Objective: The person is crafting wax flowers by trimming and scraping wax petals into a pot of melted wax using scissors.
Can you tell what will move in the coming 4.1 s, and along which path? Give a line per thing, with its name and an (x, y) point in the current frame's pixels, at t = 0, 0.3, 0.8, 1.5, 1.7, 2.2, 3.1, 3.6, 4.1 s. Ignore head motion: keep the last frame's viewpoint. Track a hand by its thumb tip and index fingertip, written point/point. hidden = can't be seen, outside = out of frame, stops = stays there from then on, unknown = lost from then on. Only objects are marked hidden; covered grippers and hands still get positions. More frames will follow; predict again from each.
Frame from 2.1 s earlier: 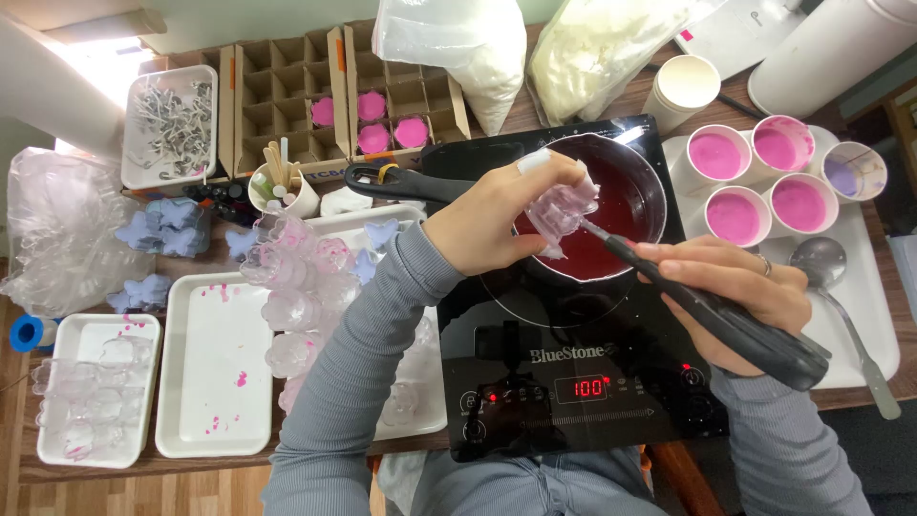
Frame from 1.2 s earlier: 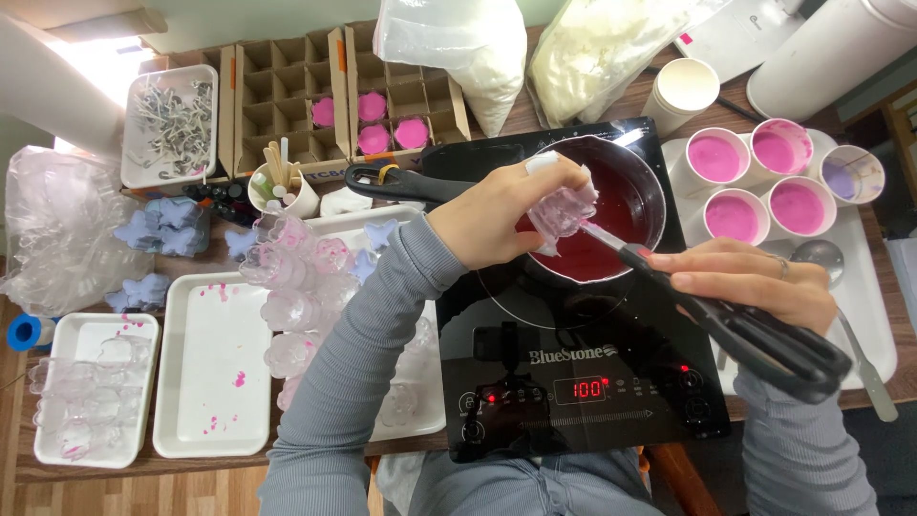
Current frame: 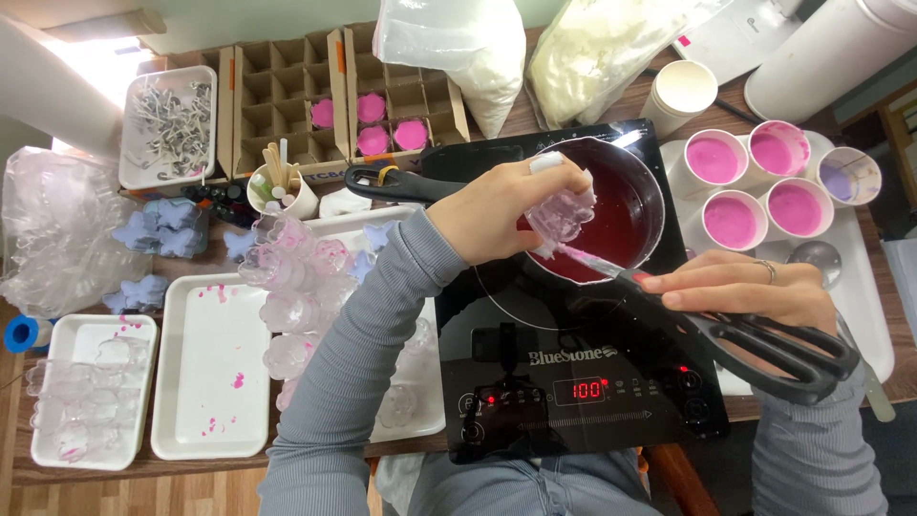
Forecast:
black-handled scissors: (695, 311) (686, 300) (709, 249) (735, 258) (721, 274) (522, 337) (483, 340) (498, 335) (503, 328)
clear flower-shaped plastic mold: (560, 214) (564, 207) (539, 202) (549, 228) (538, 242) (398, 331) (387, 334) (416, 335) (423, 331)
small white tissue: (546, 249) (550, 241) (555, 244) (569, 266) (557, 278) (425, 352) (409, 351) (431, 356) hidden
left hand: (548, 247)/(582, 188) (555, 241)/(586, 180) (552, 239)/(545, 164) (570, 263)/(540, 200) (558, 273)/(526, 211) (425, 349)/(356, 299) (409, 351)/(350, 304) (433, 359)/(384, 305) (424, 357)/(396, 296)
right hand: (697, 338)/(675, 296) (678, 310)/(664, 272) (711, 253)/(717, 229) (741, 266)/(815, 239) (732, 284)/(806, 247) (551, 343)/(565, 277) (490, 352)/(504, 306) (505, 340)/(515, 300) (511, 337)/(523, 294)

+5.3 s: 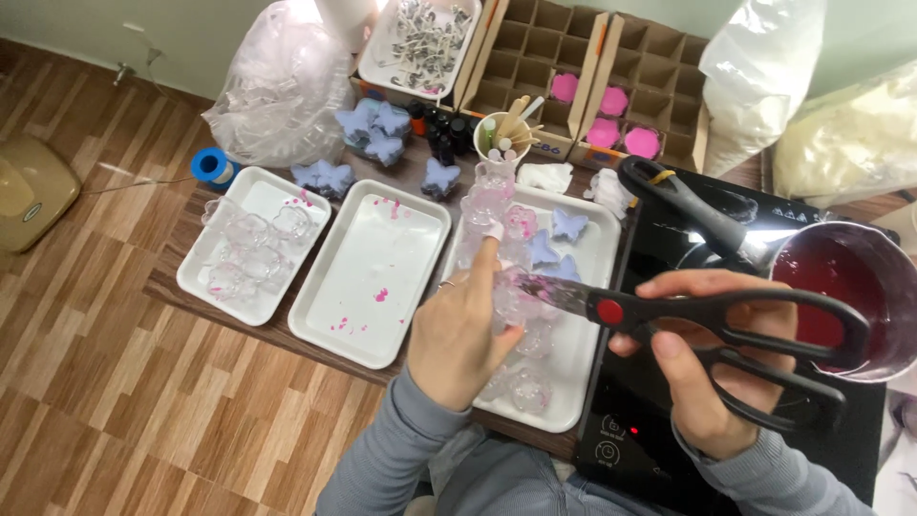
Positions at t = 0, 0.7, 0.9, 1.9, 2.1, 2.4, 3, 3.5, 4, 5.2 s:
black-handled scissors: (652, 320) (467, 223) (452, 221) (607, 283) (652, 327) (597, 363) (571, 366) (575, 356) stops
clear flower-shaped plastic mold: (512, 295) (405, 237) (405, 236) (411, 228) stops
clear flower-shaped plastic mold: hidden hidden hidden (491, 263) (540, 291) (551, 298) (560, 300) (576, 302) (696, 315) outside
small white tissue: hidden hidden hidden hidden hidden (554, 326) (572, 328) (581, 329) (688, 272) hidden
left hand: (516, 332)/(486, 235) (423, 261)/(374, 201) (421, 255)/(377, 200) (497, 295)/(467, 235) (544, 326)/(519, 264) (557, 329)/(528, 273) (564, 329)/(542, 274) (574, 329)/(560, 271) (693, 349)/(679, 273) outside
right hand: (662, 332)/(711, 281) (473, 229)/(484, 192) (451, 228)/(454, 196) (608, 290)/(655, 248) (646, 331)/(690, 299) (599, 385)/(587, 355) (574, 381)/(559, 359) (588, 378)/(574, 352) (729, 361)/(775, 289) outside

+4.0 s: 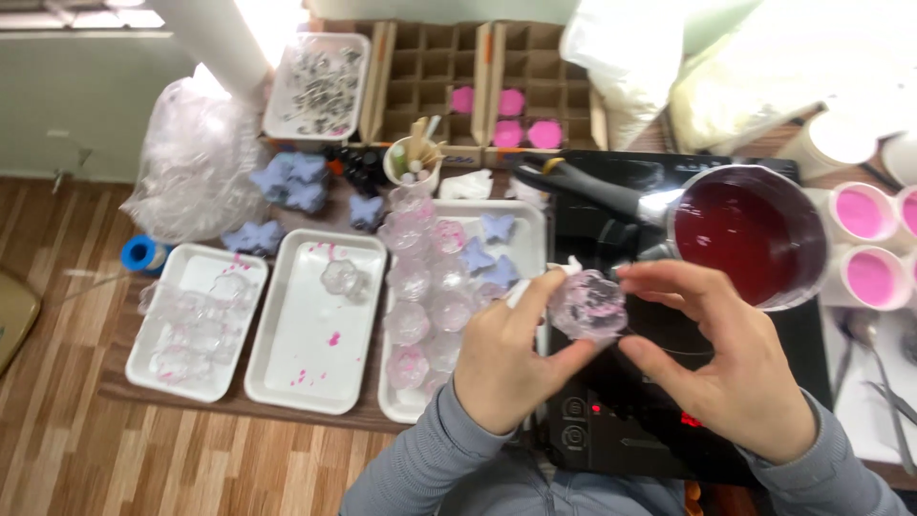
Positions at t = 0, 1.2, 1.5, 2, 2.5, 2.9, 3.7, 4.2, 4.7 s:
clear flower-shaped plastic mold: (587, 307) (874, 375) (880, 363) (833, 329) (728, 242) (724, 192) (721, 195) (727, 186) (731, 188)
small long-handled metal spoon: (841, 367) (841, 367) (822, 343) (825, 320) outside (844, 211) (815, 241) (810, 239) (820, 227)
small white tissue: (570, 268) hidden hidden hidden (741, 277) (743, 153) (740, 158) (739, 148) (753, 152)
left hand: (595, 339)/(561, 271) (890, 413)/(850, 346) (893, 403)/(856, 337) (849, 368)/(808, 306) (737, 277)/(710, 211) (715, 222)/(742, 153) (698, 222)/(737, 154) (705, 216)/(736, 147) (698, 201)/(753, 150)
right hand: (626, 343)/(645, 266) (901, 339)/(898, 323) (822, 346)/(835, 331) (822, 336)/(821, 325) outside (859, 236)/(867, 215) (831, 276)/(830, 248) (821, 269)/(827, 247) (848, 262)/(838, 241)

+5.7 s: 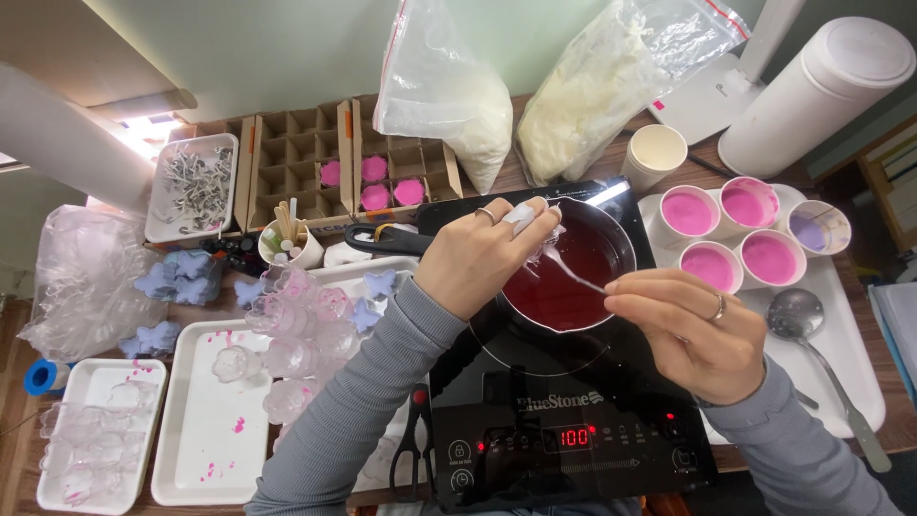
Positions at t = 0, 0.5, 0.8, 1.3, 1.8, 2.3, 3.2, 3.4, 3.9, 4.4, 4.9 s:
small long-handled metal spoon: (595, 287) (597, 275) (599, 277) (604, 267) (587, 284) (594, 289) (583, 278) (583, 291) (588, 281) (586, 282) (606, 278)
small white tissue: (553, 212) (557, 208) (553, 206) (551, 191) (550, 184) (543, 186) (543, 197) (535, 195) (536, 196) (533, 196) (540, 205)
left hand: (532, 242)/(549, 207) (537, 240)/(550, 209) (538, 239)/(549, 206) (519, 236)/(548, 204) (530, 236)/(543, 193) (527, 241)/(537, 191) (521, 238)/(541, 206) (512, 251)/(534, 199) (516, 256)/(537, 201) (515, 256)/(530, 199) (516, 235)/(538, 209)
right hand: (635, 297)/(619, 293) (621, 288)/(615, 281) (623, 290)/(622, 282) (630, 278)/(627, 272) (605, 300)/(597, 293) (620, 307)/(609, 300) (608, 308)/(588, 294) (612, 314)/(596, 300) (621, 301)/(600, 293) (609, 293)/(603, 289) (645, 282)/(639, 279)

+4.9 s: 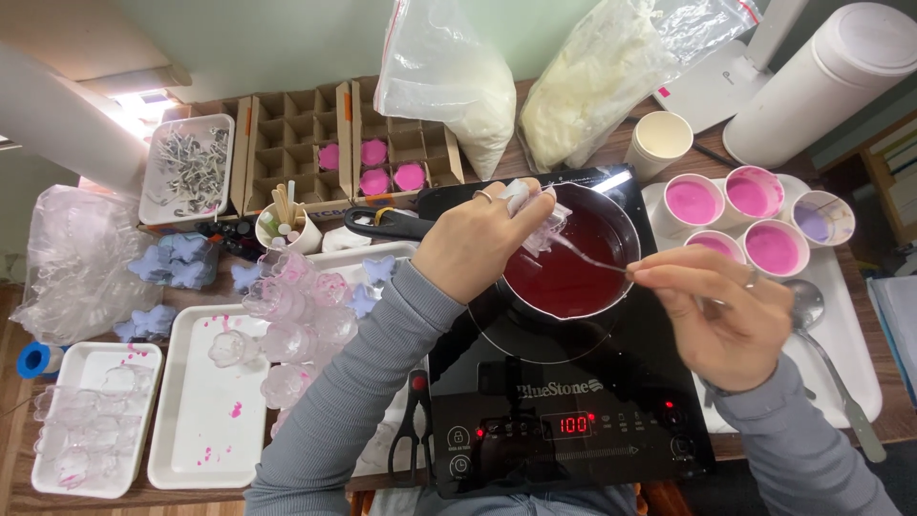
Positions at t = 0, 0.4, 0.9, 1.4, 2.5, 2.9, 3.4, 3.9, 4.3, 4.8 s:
clear flower-shaped plastic mold: (543, 226) (540, 223) (537, 220) (537, 216) (534, 247) (534, 240) (542, 240) (524, 230) (523, 260) (607, 294)
small long-handled metal spoon: (613, 268) (608, 267) (608, 270) (602, 265) (590, 293) (598, 279) (587, 282) (623, 283) (654, 271) (722, 295)
small white tissue: (546, 193) (543, 192) (540, 187) (534, 185) (536, 213) (542, 209) (550, 211) (519, 195) (540, 290) (626, 331)
left hand: (521, 224)/(544, 198) (538, 221)/(538, 195) (526, 218)/(537, 188) (515, 216)/(529, 187) (513, 269)/(535, 213) (519, 243)/(537, 204) (524, 246)/(546, 209) (505, 254)/(516, 196) (537, 293)/(506, 231) (617, 330)/(589, 265)
right hand: (653, 272)/(647, 270) (641, 277)/(637, 268) (643, 278)/(637, 269) (630, 271)/(623, 264) (626, 302)/(613, 294) (633, 290)/(624, 284) (617, 296)/(606, 288) (656, 286)/(649, 275) (714, 278)/(710, 273) (814, 315)/(799, 308)

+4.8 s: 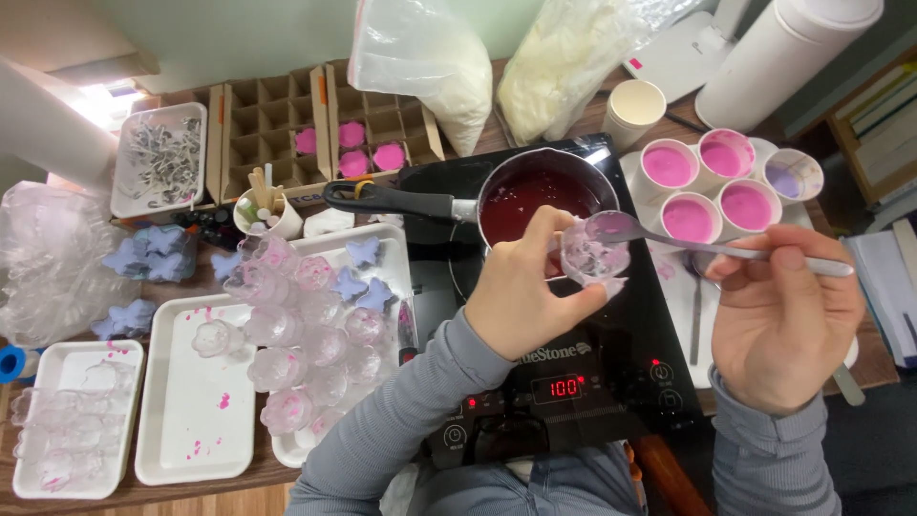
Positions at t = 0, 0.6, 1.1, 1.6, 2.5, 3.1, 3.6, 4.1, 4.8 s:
clear flower-shaped plastic mold: (593, 252) (680, 314) (682, 315) (665, 301) (405, 355) (320, 345) (331, 348) (343, 343) (343, 343)
small long-handled metal spoon: (702, 247) (755, 306) (689, 291) (689, 291) (689, 291) hidden hidden hidden hidden
small white tissue: (613, 287) (692, 345) (693, 343) (684, 339) (372, 336) (248, 381) (247, 372) (221, 338) (327, 143)
left hand: (604, 286)/(574, 225) (682, 344)/(681, 284) (690, 343)/(684, 284) (683, 336)/(656, 270) (410, 380)/(370, 338) (269, 411)/(238, 384) (270, 401)/(240, 377) (237, 371)/(205, 342) (343, 182)/(347, 172)
right hand: (789, 260)/(774, 254) (795, 322)/(800, 308) (713, 322)/(719, 313) (715, 330)/(738, 274) (390, 393)/(373, 309) (303, 378)/(268, 313) (314, 383)/(281, 325) (281, 346)/(270, 296) (379, 151)/(373, 144)

